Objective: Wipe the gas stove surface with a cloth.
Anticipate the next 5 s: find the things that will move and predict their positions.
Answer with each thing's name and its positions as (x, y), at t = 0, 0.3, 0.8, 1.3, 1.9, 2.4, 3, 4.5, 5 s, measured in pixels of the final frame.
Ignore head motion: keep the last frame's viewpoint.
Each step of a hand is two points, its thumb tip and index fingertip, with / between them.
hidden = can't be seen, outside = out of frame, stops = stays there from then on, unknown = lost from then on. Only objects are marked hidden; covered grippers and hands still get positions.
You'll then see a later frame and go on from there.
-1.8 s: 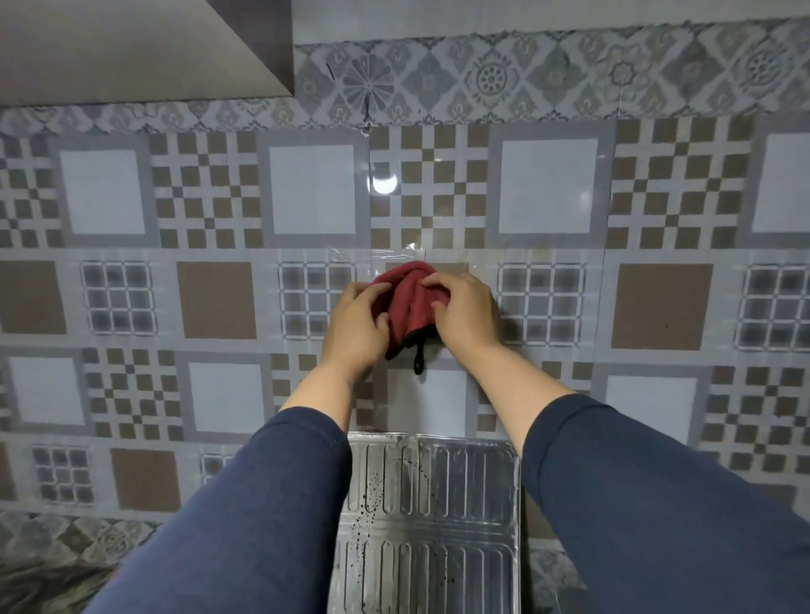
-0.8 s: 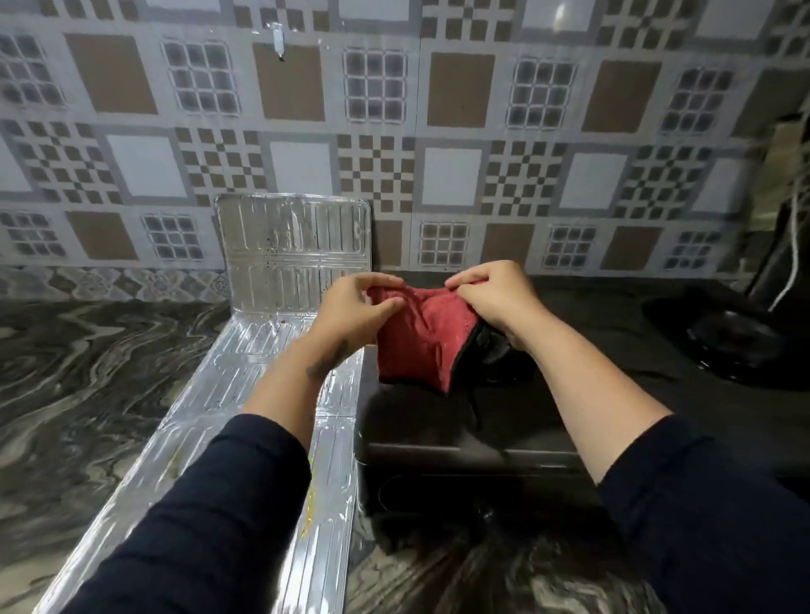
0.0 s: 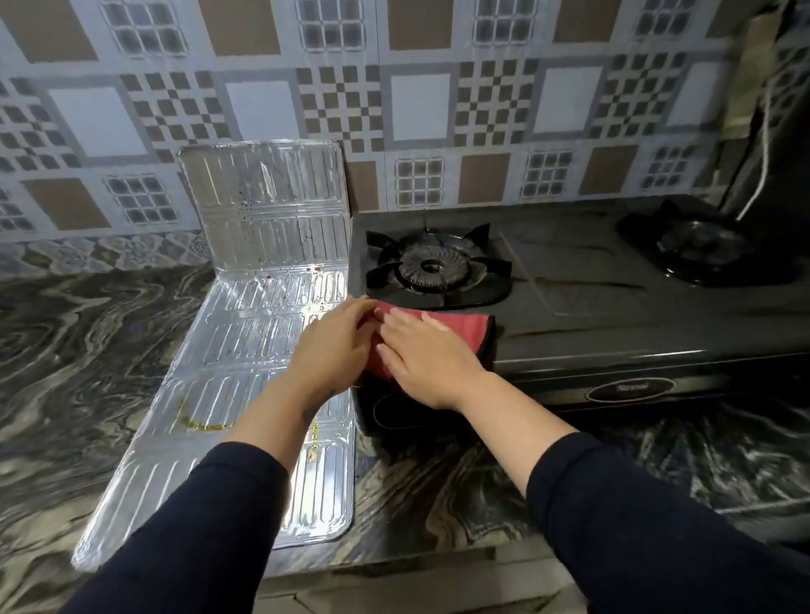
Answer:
red cloth with black trim: (433, 334) (524, 341) (575, 339) (681, 317) outside outside (672, 321) (596, 203) (648, 197)
left hand: (369, 322)/(379, 304) (433, 323)/(441, 313) (501, 308)/(512, 293) (602, 301)/(607, 290) (731, 300)/(724, 290) (696, 292)/(697, 284) (583, 284)/(585, 276) (549, 198)/(554, 191) (557, 192)/(566, 182)
right hand: (379, 344)/(374, 316) (479, 335)/(476, 307) (520, 327)/(522, 297) (624, 303)/(627, 278) (797, 291)/outside (786, 289)/(801, 275) (631, 310)/(637, 277) (581, 191)/(619, 189) (641, 187)/(685, 188)

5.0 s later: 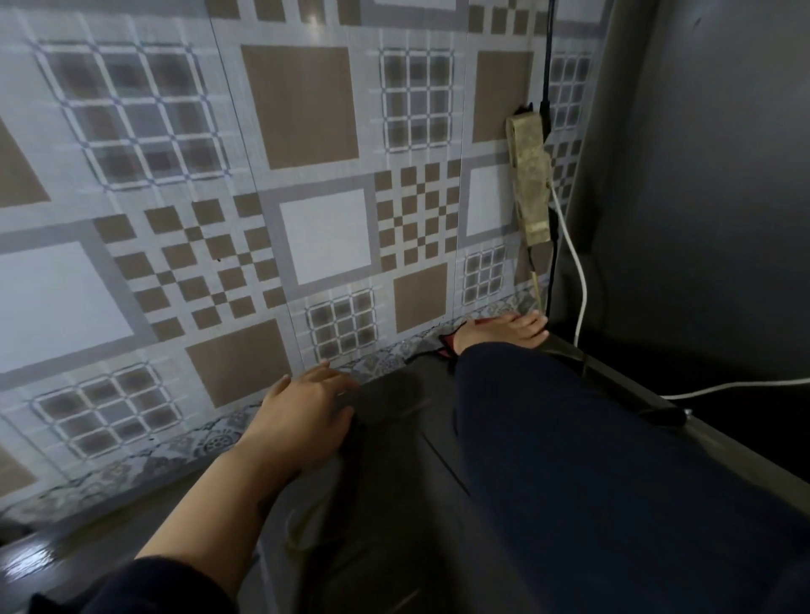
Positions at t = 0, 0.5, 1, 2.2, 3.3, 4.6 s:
red cloth with black trim: (481, 332) (415, 367) (343, 534) (346, 528) (229, 487) (206, 483)
left hand: (353, 397)/(365, 368) (315, 425)/(323, 393) (227, 609)/(212, 550) outside/(113, 551) outside outside
right hand: (468, 320)/(516, 311) (383, 365)/(425, 342) (280, 551)/(268, 494) (291, 541)/(312, 462) (179, 499)/(155, 480) (165, 508)/(150, 479)

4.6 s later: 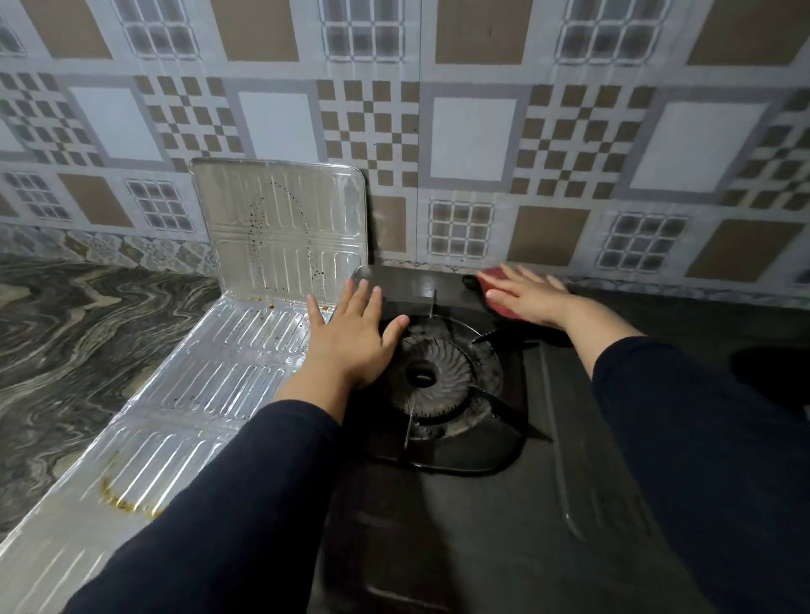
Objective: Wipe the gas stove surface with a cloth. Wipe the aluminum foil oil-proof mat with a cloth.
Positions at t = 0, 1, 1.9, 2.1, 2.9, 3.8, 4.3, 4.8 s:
red cloth with black trim: (509, 291) (524, 565) (204, 579) outside (243, 469) (106, 600) (126, 541) outside
ribbed aluminum foil mat: (228, 361) (228, 361) (228, 361) (228, 361) (249, 400) (234, 413) (247, 397) (241, 406)
left hand: (401, 315)/(376, 283) (318, 386)/(319, 357) outside outside outside outside outside outside
right hand: (487, 289)/(477, 273) (455, 523)/(504, 463) outside/(89, 586) outside (193, 467)/(214, 427) outside (63, 565)/(61, 528) outside

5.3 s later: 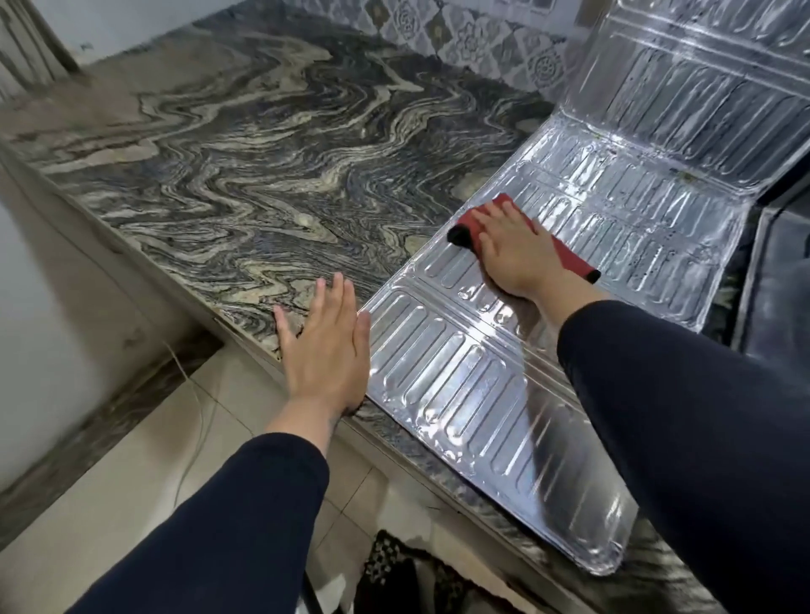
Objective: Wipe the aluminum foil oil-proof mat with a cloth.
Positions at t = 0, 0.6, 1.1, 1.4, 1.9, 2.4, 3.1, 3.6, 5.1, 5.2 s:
red cloth with black trim: (521, 243) (453, 286) (516, 217) (483, 259) (550, 309) (522, 298) (538, 270) (465, 211) (546, 193) (538, 215)
ribbed aluminum foil mat: (595, 241) (555, 279) (530, 273) (537, 292) (513, 281) (478, 291) (435, 305) (393, 317) (451, 289) (454, 289)
left hand: (363, 314)/(346, 273) (366, 275)/(344, 241) (393, 282)/(383, 244) (397, 282)/(384, 244) (369, 270)/(360, 239) (407, 247)/(378, 216) (389, 252)/(362, 220) (373, 255)/(349, 222) (455, 222)/(433, 188) (454, 223)/(433, 187)
right hand: (482, 234)/(475, 211) (413, 269)/(417, 238) (480, 203)/(479, 183) (443, 245)/(446, 218) (505, 295)/(508, 260) (482, 285)/(482, 251) (495, 258)/(500, 227) (430, 203)/(425, 179) (520, 181)/(523, 161) (510, 202)/(512, 180)

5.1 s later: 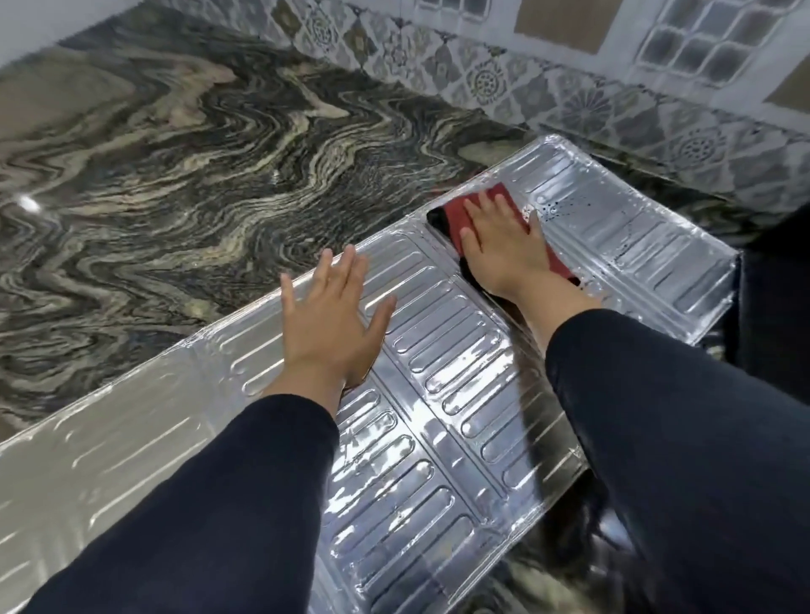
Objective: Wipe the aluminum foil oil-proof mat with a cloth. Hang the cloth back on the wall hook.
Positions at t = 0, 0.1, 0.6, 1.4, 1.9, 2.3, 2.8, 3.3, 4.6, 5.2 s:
red cloth with black trim: (499, 238) (493, 272) (527, 392) (461, 275) (583, 229) (558, 317) (571, 377) (633, 341) hidden hidden
ribbed aluminum foil mat: (386, 405) (385, 410) (334, 411) (345, 385) (344, 381) (333, 395) (326, 393) (328, 387) (644, 200) (644, 200)
left hand: (390, 294)/(361, 248) (390, 295)/(361, 247) (338, 296)/(321, 255) (393, 283)/(382, 242) (416, 290)/(383, 241) stops
right hand: (467, 229)/(469, 200) (456, 260)/(457, 227) (474, 358)/(482, 311) (418, 264)/(411, 233) (548, 211)/(552, 187) (513, 292)/(521, 258) (522, 346)/(518, 305) (598, 311)/(634, 276) unknown

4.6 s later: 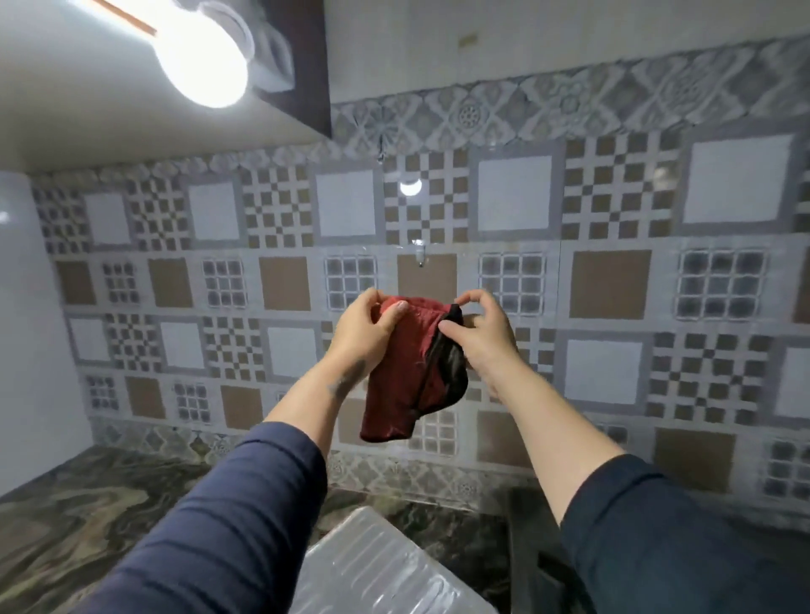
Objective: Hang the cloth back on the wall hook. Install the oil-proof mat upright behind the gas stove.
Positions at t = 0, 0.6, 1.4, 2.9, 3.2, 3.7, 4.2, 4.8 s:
red cloth with black trim: (411, 365) (418, 278) (420, 289) stops
ribbed aluminum foil mat: (380, 576) (380, 576) (380, 576) outside outside outside (71, 560) (280, 412)
left hand: (403, 298)/(395, 307) (397, 251)/(412, 247) (356, 356)/(380, 349) outside outside outside outside (120, 305)/(156, 290)
right hand: (437, 324)/(450, 305) (440, 246)/(427, 241) (410, 367)/(391, 353) outside outside (97, 596)/(82, 596) (170, 396)/(139, 400) (332, 284)/(314, 281)

